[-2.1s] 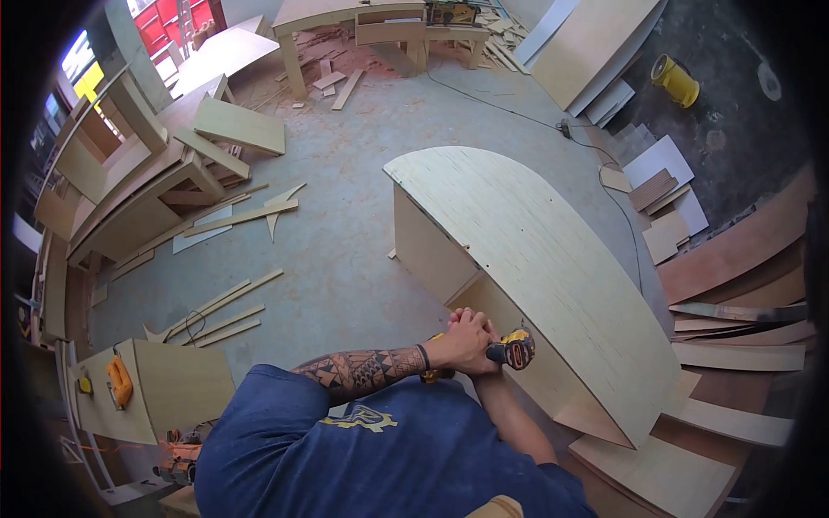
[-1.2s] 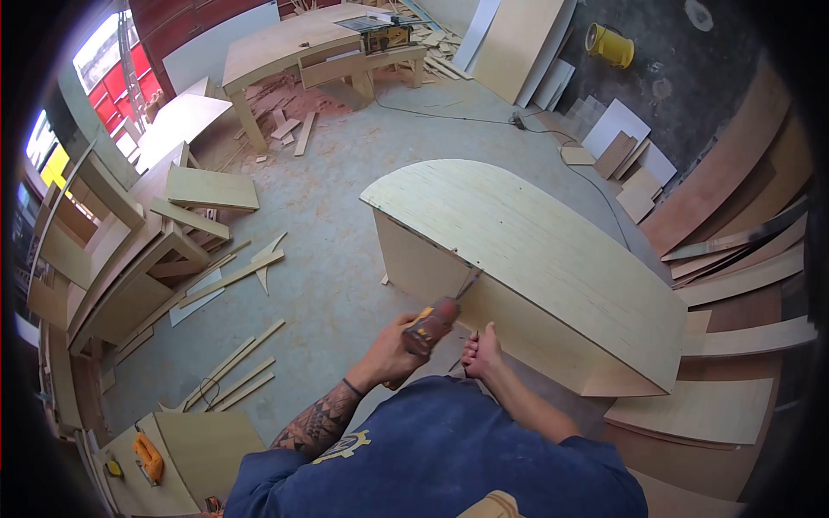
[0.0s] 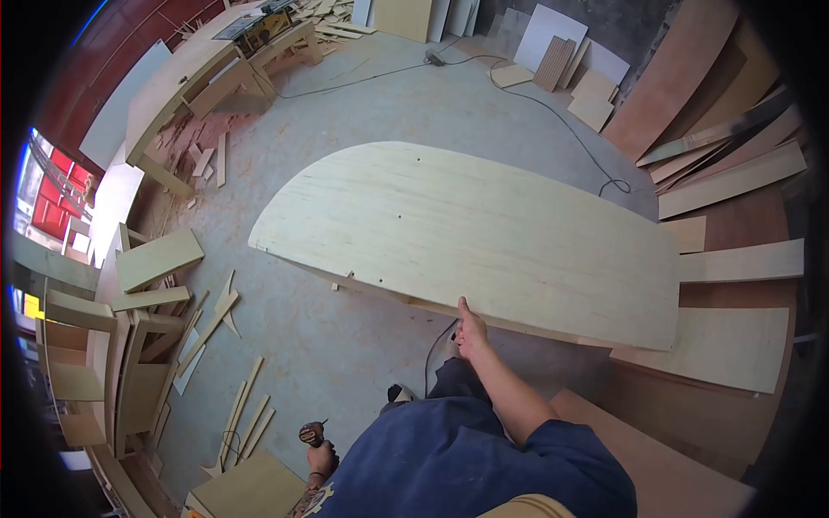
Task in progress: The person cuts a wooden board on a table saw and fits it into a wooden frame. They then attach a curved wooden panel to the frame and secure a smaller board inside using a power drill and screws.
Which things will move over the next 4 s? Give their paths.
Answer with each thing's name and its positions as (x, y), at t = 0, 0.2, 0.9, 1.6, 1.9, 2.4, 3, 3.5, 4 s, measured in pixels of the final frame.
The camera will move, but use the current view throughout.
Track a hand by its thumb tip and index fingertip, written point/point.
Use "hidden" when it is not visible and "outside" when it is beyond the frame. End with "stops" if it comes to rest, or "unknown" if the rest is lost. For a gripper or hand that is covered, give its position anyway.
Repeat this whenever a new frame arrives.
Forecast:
yellow cordless drill: (313, 436) (321, 413) (322, 343) (300, 229) (299, 227) (307, 242) (324, 219) stops
curved plywood cabinet frame: (473, 246) (484, 235) (452, 187) (435, 158) (434, 163) (432, 180) (414, 165) (420, 148) (422, 145)
left hand: (330, 443)/(330, 447) (335, 420)/(337, 424) (333, 347)/(332, 354) (308, 222)/(304, 223) (306, 220)/(303, 222) (315, 242)/(306, 240) (331, 218)/(326, 215) (326, 218)/(324, 224) (328, 217)/(327, 222)
right hand: (461, 300)/(462, 319) (467, 289)/(468, 308) (496, 152)/(496, 167) (498, 127)/(498, 140) (504, 123)/(502, 136) (512, 106)/(506, 115) (523, 95)/(515, 102) (509, 92)/(502, 99) (500, 87)/(495, 96)

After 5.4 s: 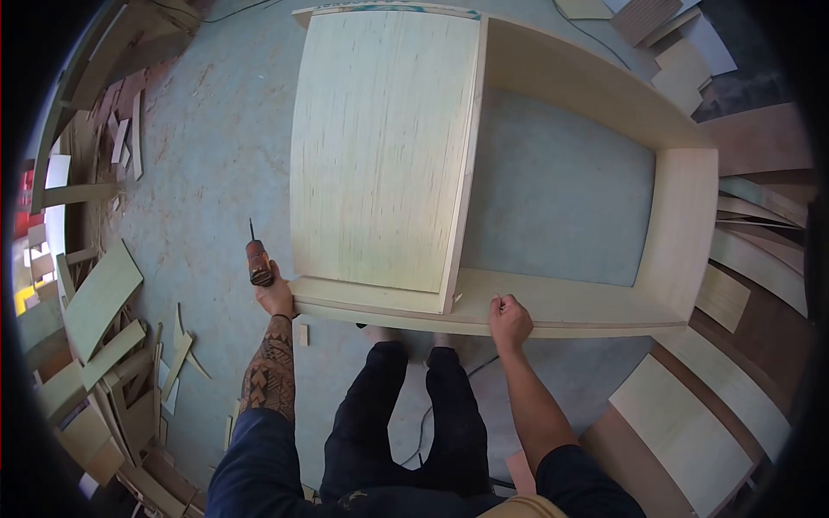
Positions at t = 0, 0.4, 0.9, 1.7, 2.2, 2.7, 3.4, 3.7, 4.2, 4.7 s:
yellow cordless drill: (260, 264) (256, 275) (271, 415) (273, 436) (235, 404) (194, 293) (212, 294) (218, 304) (231, 393) (257, 357)
curved plywood cabinet frame: (486, 181) (460, 200) (220, 260) (220, 260) (220, 260) (220, 260) (342, 148) (321, 156) (276, 198) (270, 244)
black screw: hidden hidden hidden (288, 331) (307, 258) (225, 173) (213, 203) (210, 213) (187, 297) (214, 302)
left hand: (271, 261)/(263, 264) (270, 272)/(263, 275) (292, 415)/(283, 408) (289, 429)/(294, 416) (259, 399)/(269, 388) (212, 289)/(225, 283) (210, 301)/(224, 289) (214, 307)/(226, 296) (223, 395)/(231, 379) (260, 351)/(264, 343)
right hand: (496, 296)/(501, 307) (473, 334)/(469, 333) (364, 356)/(357, 354) (311, 306)/(313, 314) (325, 244)/(329, 257) (265, 179)/(266, 190) (322, 178)/(324, 175) (304, 206)/(311, 197) (278, 232)/(292, 212) (287, 266)/(289, 234)

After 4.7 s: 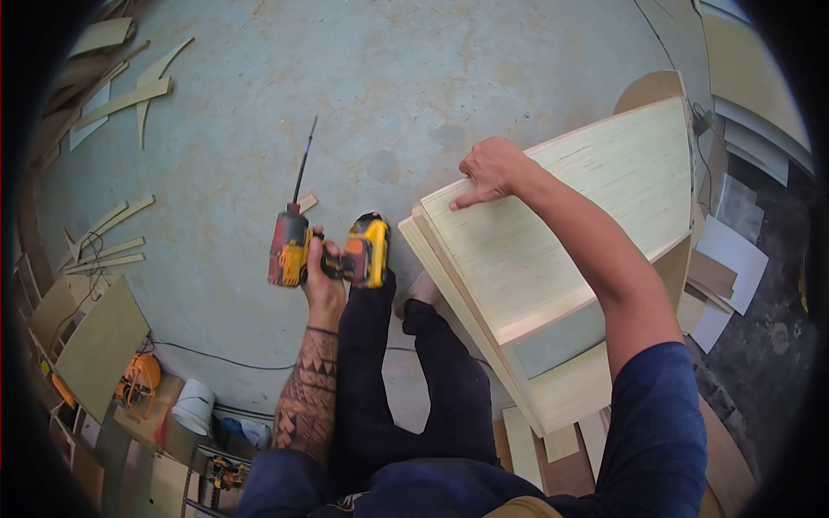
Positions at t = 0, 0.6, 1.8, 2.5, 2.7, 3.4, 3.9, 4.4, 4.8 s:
yellow cordless drill: (313, 253) (342, 196) (359, 224) stops
curved plywood cabinet frame: (563, 253) (519, 243) (615, 304) (597, 313) (600, 318) (606, 319) (606, 315) (611, 322) (615, 322)
black screw: (315, 124) (326, 112) (323, 122) stops
left hand: (313, 240)/(320, 230) (355, 193)/(346, 193) (510, 197)/(481, 194) (502, 209)/(455, 201) (504, 211)/(460, 203) stops
right hand: (459, 203)/(488, 176) (432, 233)/(461, 195) (508, 236)/(525, 226) (562, 294)/(561, 311) stops

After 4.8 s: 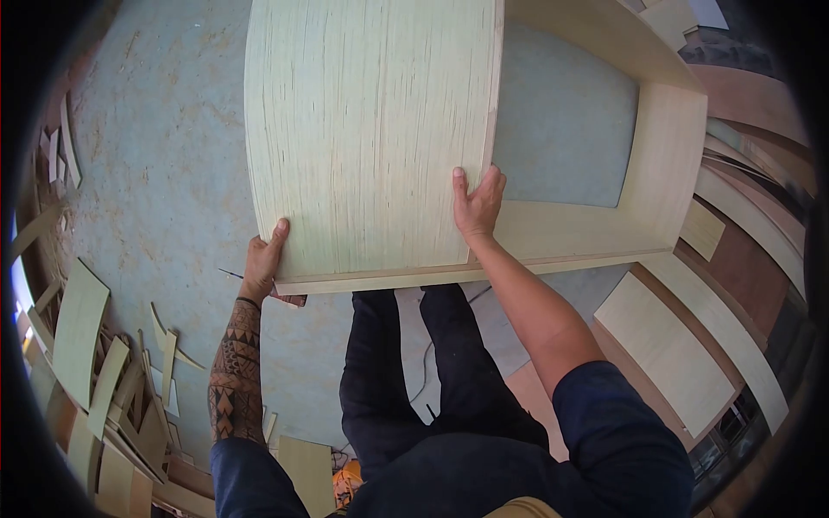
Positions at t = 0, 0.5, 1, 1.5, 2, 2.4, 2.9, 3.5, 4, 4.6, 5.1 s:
curved plywood cabinet frame: (469, 155) (470, 160) (469, 159) (462, 157) (451, 161) (441, 144) (406, 137) (464, 151) (480, 158) (475, 160) (421, 133)
left hand: (284, 219)/(289, 235) (285, 220)/(293, 238) (283, 220)/(293, 237) (291, 223)/(289, 242) (288, 225)/(286, 242) (249, 251)/(278, 252) (282, 282)/(273, 267) (239, 249)/(260, 252) (239, 199)/(282, 200) (239, 195)/(287, 191) (214, 239)/(237, 217)
right hand: (454, 168)/(483, 169) (454, 170)/(480, 171) (457, 171)/(482, 166) (465, 167)/(479, 174) (473, 168)/(479, 176) (482, 168)/(484, 170) (476, 183)/(479, 187) (477, 184)/(477, 187) (478, 186)/(476, 191) (478, 186)/(478, 187) (480, 179)/(482, 175)

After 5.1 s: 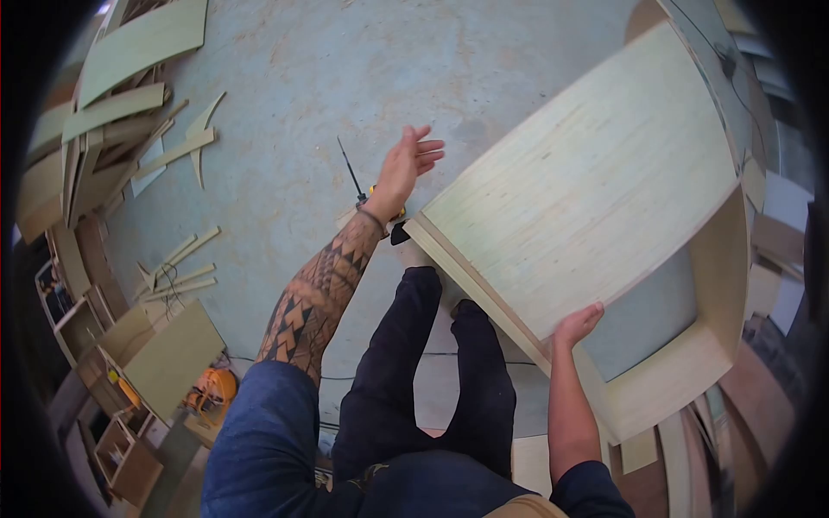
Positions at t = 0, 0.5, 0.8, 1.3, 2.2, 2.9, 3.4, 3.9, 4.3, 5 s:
yellow cordless drill: (370, 199) (383, 211) (391, 211) (372, 265) (382, 349) (399, 304) (413, 295) (415, 283) (414, 284) (414, 292)
curved plywood cabinet frame: (602, 240) (605, 235) (605, 235) (605, 235) (605, 235) (592, 237) (582, 240) stops
black screw: (339, 142) (351, 142) (354, 142) (333, 169) (391, 259) (431, 224) (444, 218) stops
left hand: (407, 129)/(429, 134) (382, 228)/(368, 201) (397, 222)/(390, 205) (378, 284)/(364, 262) (357, 355)/(363, 347) (377, 300)/(386, 292) (389, 291)/(399, 284) (387, 280)/(398, 271) (389, 279)/(399, 272) (391, 285)/(402, 287)
right hand: (601, 304)/(595, 299) (580, 345)/(579, 341) (503, 325)/(494, 321) (480, 303)/(471, 308) (363, 281)/(365, 284) (457, 210)/(458, 186) (445, 214)/(450, 194) stops

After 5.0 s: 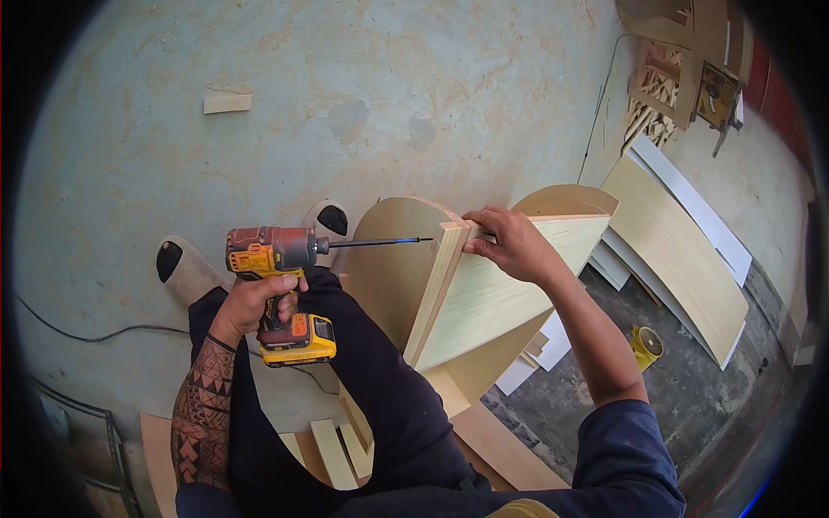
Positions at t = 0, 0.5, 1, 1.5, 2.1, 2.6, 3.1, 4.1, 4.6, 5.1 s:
yellow cordless drill: (278, 284) (280, 283) (285, 283) (290, 280) (296, 279) (301, 278) (305, 278) (310, 279) (315, 282) (316, 283)
left hand: (293, 280)/(300, 286) (297, 280)/(303, 285) (300, 277)/(307, 283) (305, 274)/(311, 284) (313, 275)/(315, 282) (318, 273)/(322, 280) (322, 274)/(326, 279) (330, 270)/(337, 276) (333, 272)/(336, 284) (334, 271)/(339, 285)

